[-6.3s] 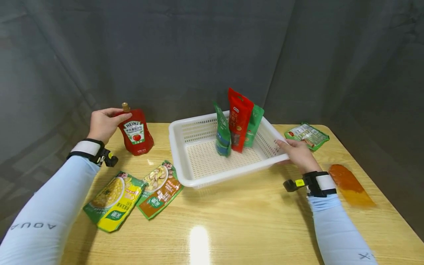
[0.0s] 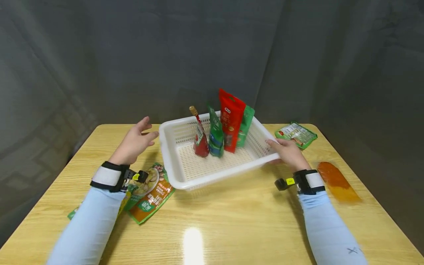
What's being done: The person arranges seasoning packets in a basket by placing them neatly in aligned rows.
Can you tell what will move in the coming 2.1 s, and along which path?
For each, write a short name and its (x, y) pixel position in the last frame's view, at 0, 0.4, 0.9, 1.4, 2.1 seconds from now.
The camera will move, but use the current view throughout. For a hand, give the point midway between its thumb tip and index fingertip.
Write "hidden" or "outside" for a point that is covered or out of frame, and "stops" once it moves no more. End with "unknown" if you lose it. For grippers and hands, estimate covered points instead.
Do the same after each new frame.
left hand: (153, 122) (165, 133) (168, 134) (169, 135) unknown
right hand: (272, 140) (271, 140) (282, 137) (298, 138) unknown

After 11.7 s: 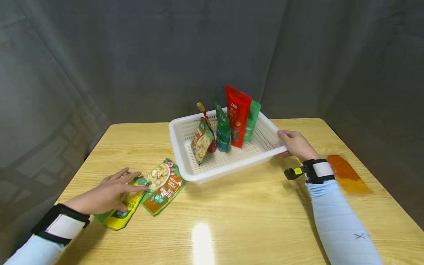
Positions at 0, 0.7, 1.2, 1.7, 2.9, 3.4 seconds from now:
yellow and green corn soup packet: (124, 204) (115, 215) (116, 202) hidden (155, 125) (184, 122)
left hand: (137, 203) (132, 199) (134, 215) unknown

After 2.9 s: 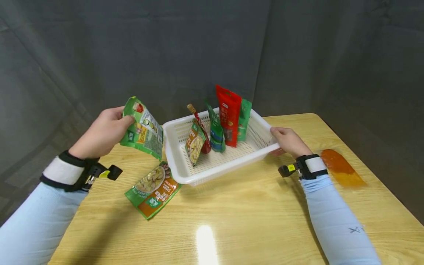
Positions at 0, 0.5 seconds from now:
yellow and green corn soup packet: (142, 129) (172, 125)
left hand: (137, 112) (166, 109)

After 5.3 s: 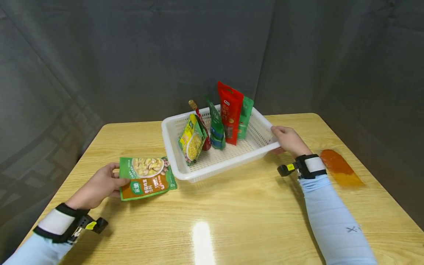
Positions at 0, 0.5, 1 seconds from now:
green and brown mushroom soup packet: (146, 177) (133, 160) (146, 118)
left hand: (127, 174) (118, 152) (127, 105)

